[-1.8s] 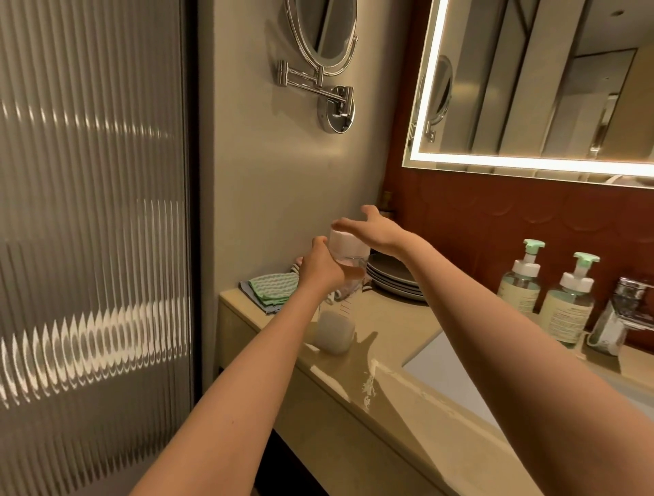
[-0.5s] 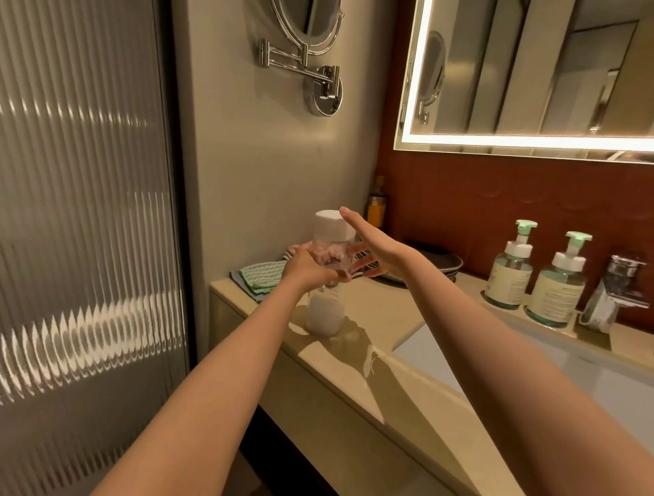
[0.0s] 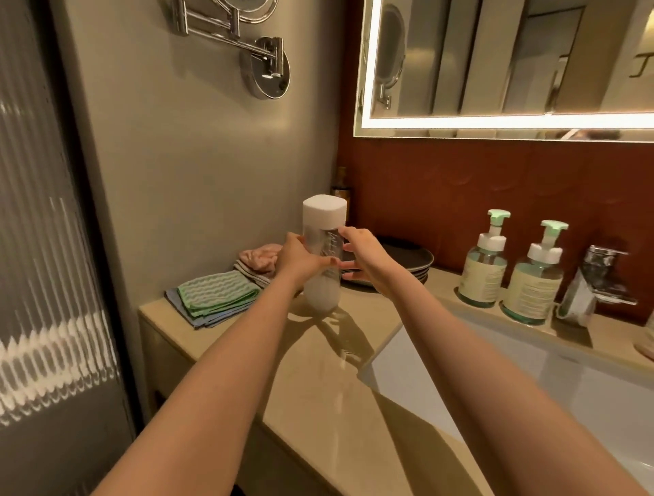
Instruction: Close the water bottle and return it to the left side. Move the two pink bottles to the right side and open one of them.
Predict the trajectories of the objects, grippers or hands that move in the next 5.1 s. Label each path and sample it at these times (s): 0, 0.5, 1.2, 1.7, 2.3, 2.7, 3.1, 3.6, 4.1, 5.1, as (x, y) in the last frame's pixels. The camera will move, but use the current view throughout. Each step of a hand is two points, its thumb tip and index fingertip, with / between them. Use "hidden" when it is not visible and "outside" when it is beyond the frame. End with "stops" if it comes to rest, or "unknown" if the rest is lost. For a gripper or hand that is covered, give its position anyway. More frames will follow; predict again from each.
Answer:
left hand: (339, 256)/(306, 239) (342, 247)/(311, 233) (347, 236)/(334, 225) (527, 251)/(525, 244) outside outside outside outside outside unknown
right hand: (337, 228)/(339, 234) (339, 240)/(341, 241) (375, 251)/(373, 249) (547, 259)/(535, 259) outside outside outside outside outside unknown

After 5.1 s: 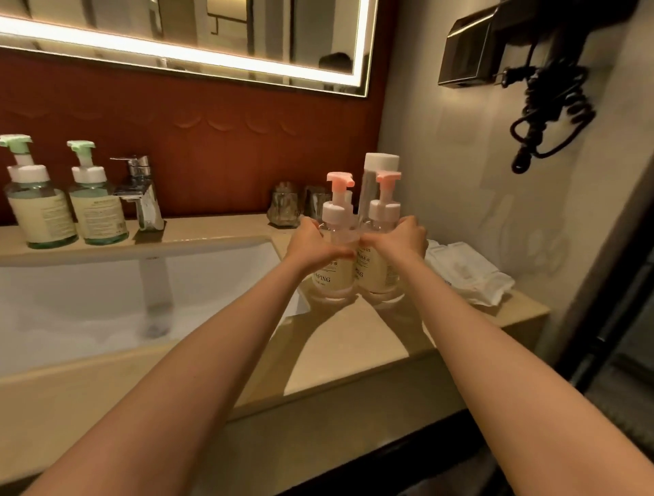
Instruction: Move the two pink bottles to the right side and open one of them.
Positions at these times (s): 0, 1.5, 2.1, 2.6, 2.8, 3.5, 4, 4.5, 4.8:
pink soap bottle: (334, 264) (356, 269) (357, 268) (357, 268) (357, 268) (357, 268) (358, 265) stops
pink pump head with white collar: (338, 199) (368, 202) (367, 201) (368, 202) (368, 202) (369, 200) (370, 198) (375, 160) (382, 107)
pink soap bottle with pump: (379, 254) (424, 258) stops
left hand: (357, 252)/(324, 225) (392, 212)/(358, 193) (376, 203)/(359, 190) (374, 227)/(362, 200) (378, 223)/(351, 195) (379, 223)/(362, 196) (386, 221)/(367, 199) (385, 182)/(369, 160) (390, 133)/(360, 96)
right hand: (355, 233)/(394, 223) (379, 235)/(372, 226) (349, 249)/(377, 229) (346, 248)/(378, 229) (343, 251)/(379, 228) (350, 250)/(378, 232) (354, 252)/(379, 237) (341, 250)/(375, 242) (326, 244)/(372, 232)

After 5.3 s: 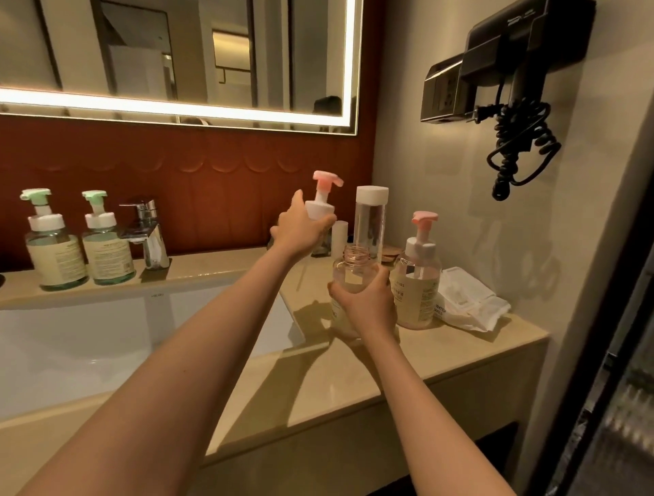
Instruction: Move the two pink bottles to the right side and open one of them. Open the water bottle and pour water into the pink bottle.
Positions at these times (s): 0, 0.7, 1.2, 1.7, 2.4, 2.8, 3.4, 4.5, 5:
pink soap bottle: (355, 297) (355, 297) (361, 295) (366, 302) stops
pink pump head with white collar: (321, 198) (330, 278) (332, 282) (337, 297) stops
clear square water bottle: (369, 236) (369, 236) (369, 236) (369, 236) (368, 238) (368, 238) (315, 241) (312, 310) (309, 312)
white square bottle cap: (372, 195) (372, 195) (372, 195) (372, 195) (371, 194) (365, 196) (316, 188) (305, 227) (304, 230)
left hand: (335, 212)/(302, 189) (323, 283)/(319, 265) (336, 289)/(330, 260) (338, 218)/(335, 199) (348, 221)/(341, 205) (350, 221)/(338, 206) (338, 218)/(321, 211) (326, 266)/(313, 249) (322, 279)/(317, 260)
right hand: (331, 281)/(374, 260) (331, 281)/(377, 258) (333, 276)/(388, 250) (367, 189)/(372, 173) (350, 193)/(370, 182) (351, 196)/(375, 174) (298, 191)/(319, 176) (271, 221)/(294, 220) (277, 222)/(292, 218)

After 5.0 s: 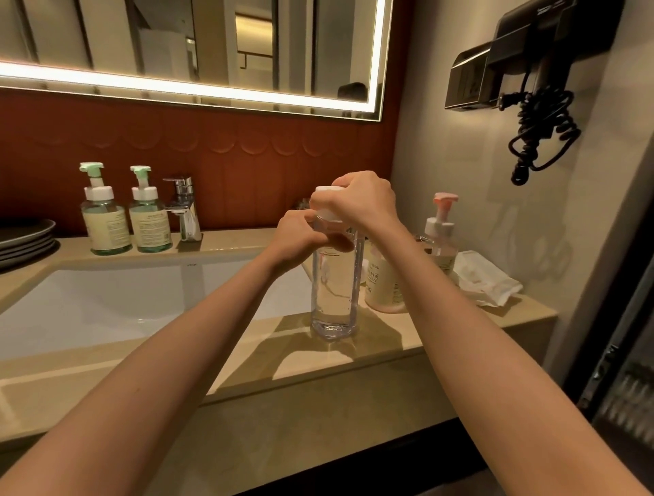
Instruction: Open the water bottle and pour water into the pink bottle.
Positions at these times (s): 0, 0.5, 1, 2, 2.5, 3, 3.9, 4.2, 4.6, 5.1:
clear square water bottle: (336, 277) (328, 279) (328, 280) (328, 277) (328, 278) (328, 279) (339, 279) (341, 278) (349, 275) (383, 273)
white square bottle cap: (336, 202) (330, 203) (332, 203) (331, 201) (330, 200) (332, 199) (345, 200) (347, 197) (349, 173) (332, 232)
left hand: (351, 246)/(347, 230) (334, 249)/(338, 238) (342, 256)/(344, 217) (339, 221)/(322, 192) (344, 204)/(339, 194) (359, 203)/(352, 206) (359, 210)/(336, 178) (369, 202)/(341, 178) (361, 175)/(335, 159) (349, 241)/(319, 224)
right hand: (314, 193)/(326, 192) (305, 203)/(321, 160) (335, 207)/(347, 174) (323, 200)/(358, 190) (353, 195)/(341, 198) (333, 241)/(335, 202) (311, 241)/(354, 214) (313, 237)/(357, 214) (318, 240)/(365, 217) (356, 240)/(395, 226)

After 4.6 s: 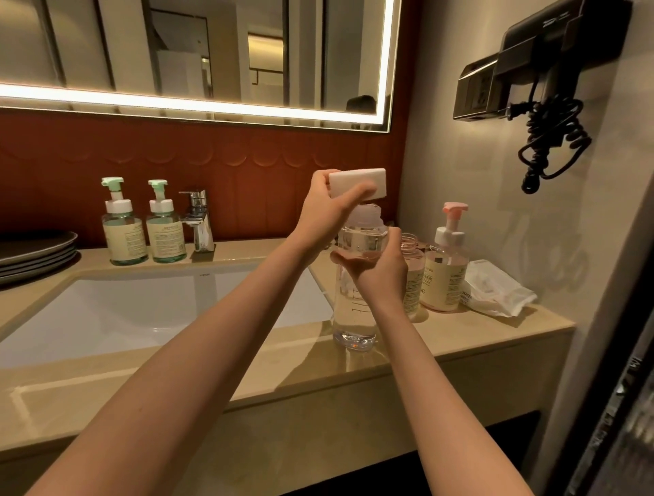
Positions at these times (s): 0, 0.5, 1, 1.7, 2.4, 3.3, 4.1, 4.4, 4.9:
pink soap bottle: (410, 278) hidden hidden (406, 280) (411, 286) (292, 314) (289, 312) stops
clear square water bottle: (359, 284) (392, 283) (405, 281) (437, 284) (459, 290) (376, 296) (381, 272) (382, 268) (386, 266)
white square bottle cap: (358, 184) (342, 242) (366, 300) (361, 307) stops
left hand: (370, 186)/(344, 171) (359, 251)/(328, 235) (383, 313)/(362, 281) (418, 279)/(391, 237) (428, 279)/(415, 242) (325, 295)/(311, 254) (322, 294)/(301, 254) stops
right hand: (328, 250)/(374, 227) (365, 250)/(404, 236) (381, 250)/(422, 225) (413, 249)/(452, 234) (431, 255)/(468, 240) (328, 288)/(356, 250) (331, 286)/(346, 228) stops

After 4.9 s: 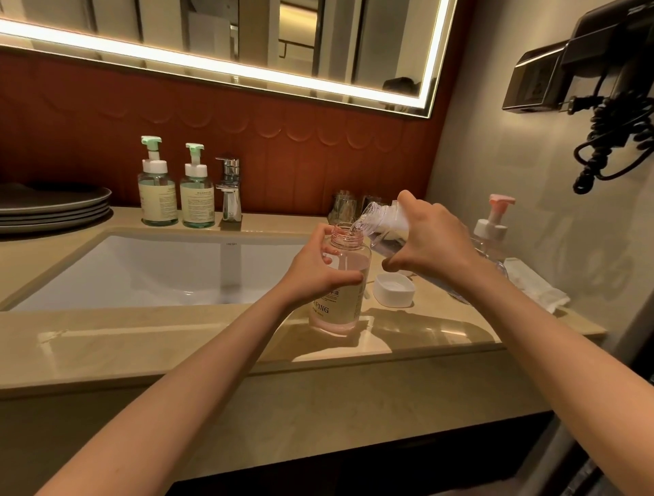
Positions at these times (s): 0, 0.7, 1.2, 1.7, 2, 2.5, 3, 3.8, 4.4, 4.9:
clear square water bottle: (432, 251) (434, 248) (434, 245) (434, 242) (434, 241) (435, 239) stops

